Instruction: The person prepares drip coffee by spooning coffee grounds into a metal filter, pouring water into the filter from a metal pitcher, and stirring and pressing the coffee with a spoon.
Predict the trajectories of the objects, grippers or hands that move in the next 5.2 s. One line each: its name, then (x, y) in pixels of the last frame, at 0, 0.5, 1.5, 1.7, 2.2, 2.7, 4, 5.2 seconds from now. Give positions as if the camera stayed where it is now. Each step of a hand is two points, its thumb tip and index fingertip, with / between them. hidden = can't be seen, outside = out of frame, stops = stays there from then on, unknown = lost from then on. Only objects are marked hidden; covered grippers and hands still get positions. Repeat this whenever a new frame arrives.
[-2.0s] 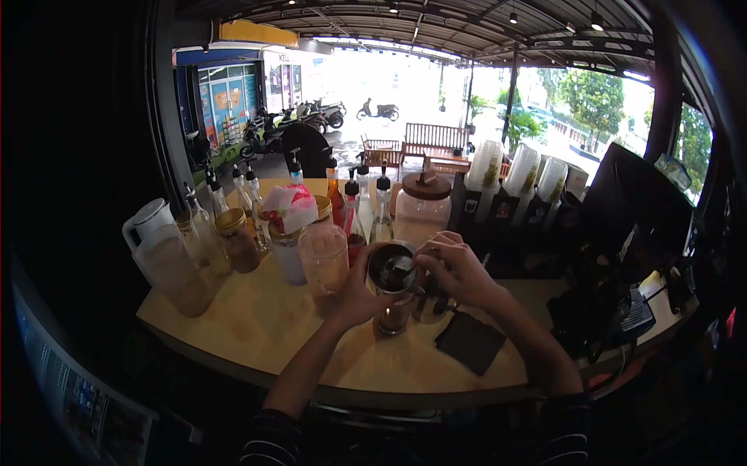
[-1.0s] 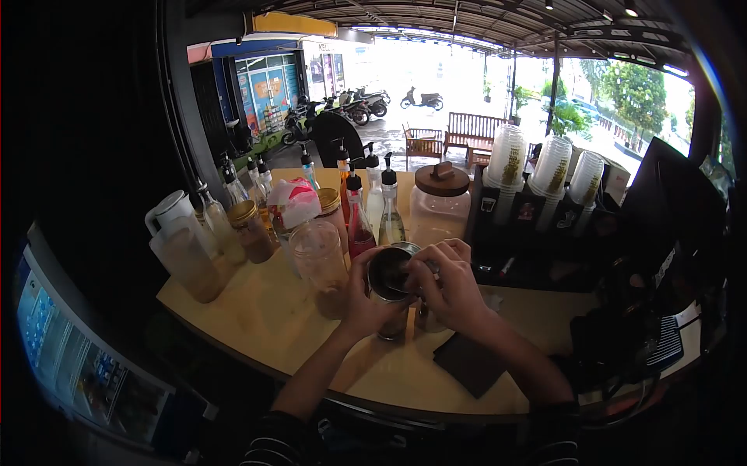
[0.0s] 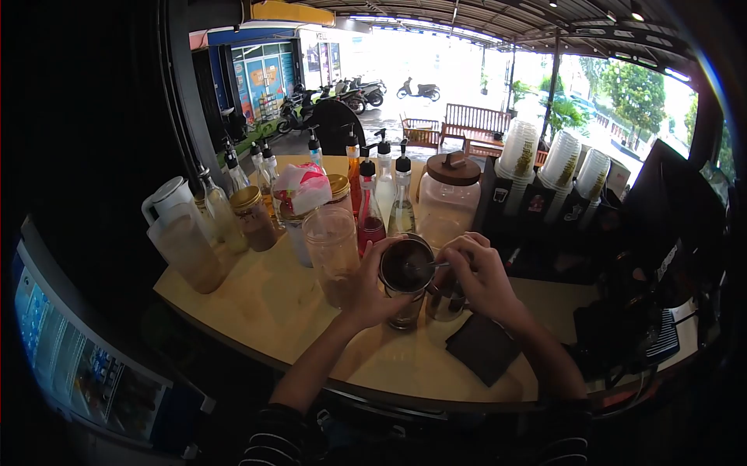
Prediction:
metal spoon: (432, 266) (431, 259) (409, 266) (394, 251) (387, 243) (364, 249) (380, 248) (362, 244)
small metal pitcher: (445, 299) (445, 299) (445, 299) (450, 294) (453, 294) (469, 253) (452, 234) (447, 226)
left hand: (421, 292)/(400, 238) (428, 288)/(396, 245) (407, 259)/(406, 252) (396, 255)/(394, 250) (387, 251)/(388, 244) (369, 249)/(367, 242) (375, 248)/(372, 240) (356, 245)/(354, 236)
right hand: (446, 254)/(443, 259) (439, 255)/(440, 255) (462, 262)/(465, 246) (476, 292)/(478, 289) (475, 289)/(472, 295) (495, 233)/(499, 242) (458, 212)/(462, 205) (455, 202)/(467, 205)

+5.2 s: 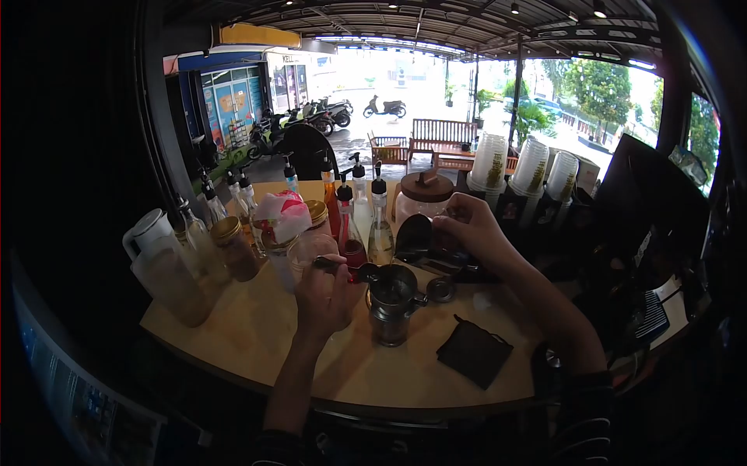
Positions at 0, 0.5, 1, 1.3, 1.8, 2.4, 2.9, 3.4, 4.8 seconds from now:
metal spoon: (349, 268) (363, 274) (375, 276) (374, 276) (423, 289) (418, 291) (421, 285) (413, 299) (415, 277)
small metal pitcher: (428, 243) (464, 261) (443, 307) (438, 307) (436, 317) stops
left hand: (343, 269)/(340, 261) (357, 275)/(357, 268) (372, 281)/(375, 274) (372, 279)/(376, 274) (411, 298)/(416, 284) (410, 312)/(385, 271) (410, 306)/(393, 257) (400, 302)/(381, 257) (405, 307)/(384, 258)
right hand: (433, 220)/(445, 221) (478, 238)/(486, 242) (457, 294)/(466, 295) (457, 296)/(463, 299) (426, 304)/(416, 271) (412, 305)/(410, 296) (423, 291)/(420, 283) (436, 318)/(421, 304) (426, 282)/(421, 277)

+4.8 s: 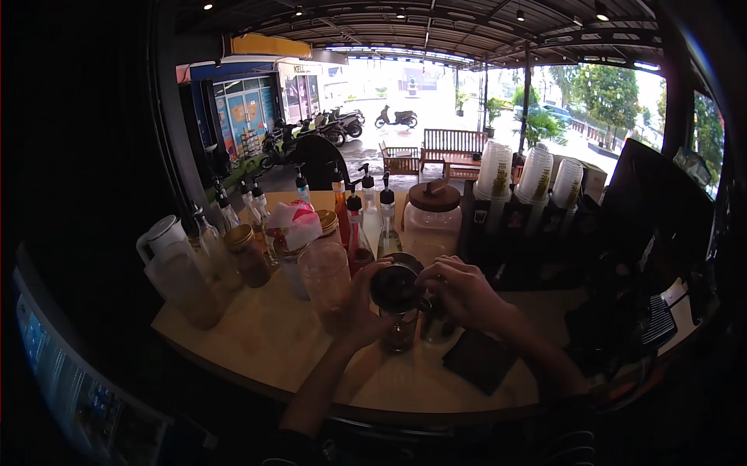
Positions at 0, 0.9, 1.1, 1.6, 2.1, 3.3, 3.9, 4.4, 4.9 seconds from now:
metal spoon: (418, 283) (418, 283) (420, 280) (424, 288) (460, 267) (487, 332) (477, 340) stops
small metal pitcher: (438, 322) (438, 322) (438, 322) (438, 322) (438, 322) (438, 322) (445, 315) (451, 310) (456, 271)
right hand: (428, 287)/(423, 282) (428, 279)/(424, 278) (431, 274)/(426, 275) (434, 281)/(430, 283) (503, 257)/(488, 258) (487, 344)/(489, 334) (471, 316)/(471, 312) (470, 301)/(472, 307) (478, 252)/(486, 260)

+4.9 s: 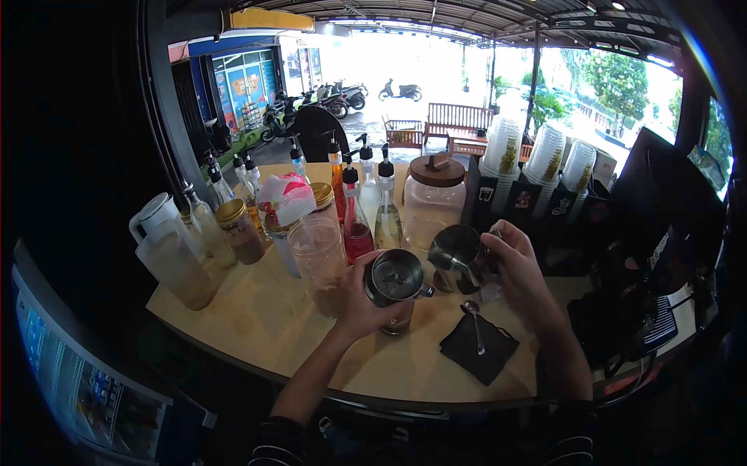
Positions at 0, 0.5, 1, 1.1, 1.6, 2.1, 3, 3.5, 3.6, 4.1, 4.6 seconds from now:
metal coffee drip filter: (394, 277) (396, 277) (397, 277) (398, 277) (400, 277) (396, 274) (387, 268) (385, 260) (385, 258) (386, 267) (392, 276)
small metal pitcher: (459, 257) (440, 240) (441, 238) (440, 237) (439, 236) (449, 231) (450, 240) (475, 258) (472, 272) (448, 299) (439, 299)
right hand: (484, 235)/(491, 243) (454, 212)/(464, 215) (448, 213)/(458, 214) (445, 213)/(457, 215) (445, 210)/(448, 205) (453, 204)/(470, 210) (456, 214)/(468, 218) (493, 235)/(503, 244) (491, 250)/(500, 259) (466, 283)/(474, 289) (458, 291)/(459, 297)

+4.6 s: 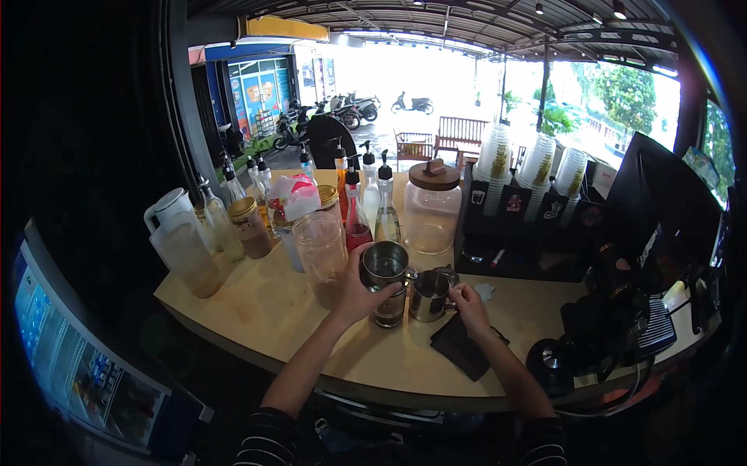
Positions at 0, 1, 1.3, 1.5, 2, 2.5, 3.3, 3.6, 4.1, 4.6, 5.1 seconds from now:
clear plastic jar of coffee grounds: (323, 256) (323, 256) (323, 256) (317, 255) (287, 272) (283, 278) (293, 283) (292, 282) (288, 281) stops
left hand: (399, 285)/(373, 244) (301, 335)/(306, 318) (296, 310)/(299, 294) (321, 272)/(293, 235) (290, 298)/(273, 249) (294, 300)/(281, 255) (290, 305)/(284, 260) (289, 307)/(283, 259) (287, 305)/(280, 258) stops
right hand: (450, 288)/(450, 294) (263, 341)/(255, 326) (275, 319)/(277, 314) (295, 307)/(300, 309) (264, 271)/(267, 270) (316, 293)/(314, 286) (297, 298)/(294, 289) (296, 295)/(296, 292) (290, 289)/(280, 285) (282, 285)/(269, 281) (284, 278)/(282, 276)

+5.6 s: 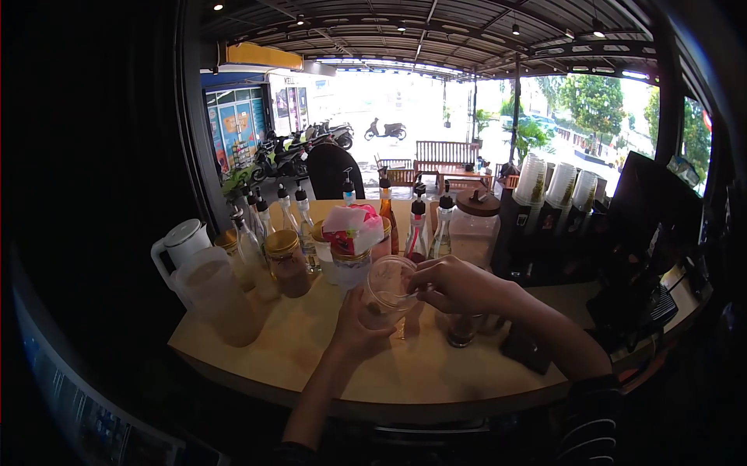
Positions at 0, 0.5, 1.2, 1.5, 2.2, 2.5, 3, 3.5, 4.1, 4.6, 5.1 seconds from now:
clear plastic jar of coffee grounds: (388, 294) (410, 293) (400, 286) (397, 286) (398, 286) (397, 286) (399, 285) (399, 288) (402, 285) stops
white plastic scoop: (399, 295) (423, 273) (501, 270) (498, 266) (498, 266) (498, 276) (496, 277) (498, 267) (417, 254) hidden hidden
left hand: (395, 329)/(372, 283) (429, 324)/(403, 278) (424, 314)/(390, 283) (420, 316)/(389, 286) (421, 316)/(389, 287) (421, 316)/(390, 286) (422, 314)/(391, 285) (420, 317)/(382, 292) (421, 318)/(384, 289) (440, 327)/(421, 300) (488, 311)/(465, 276)
right hand: (426, 295)/(414, 291) (455, 272)/(449, 265) (526, 281)/(524, 274) (523, 278)/(521, 270) (523, 280)/(519, 272) (524, 292)/(521, 281) (524, 295)/(518, 279) (525, 284)/(519, 271) (437, 261)/(419, 247) (519, 298)/(517, 295) (514, 306)/(511, 304)

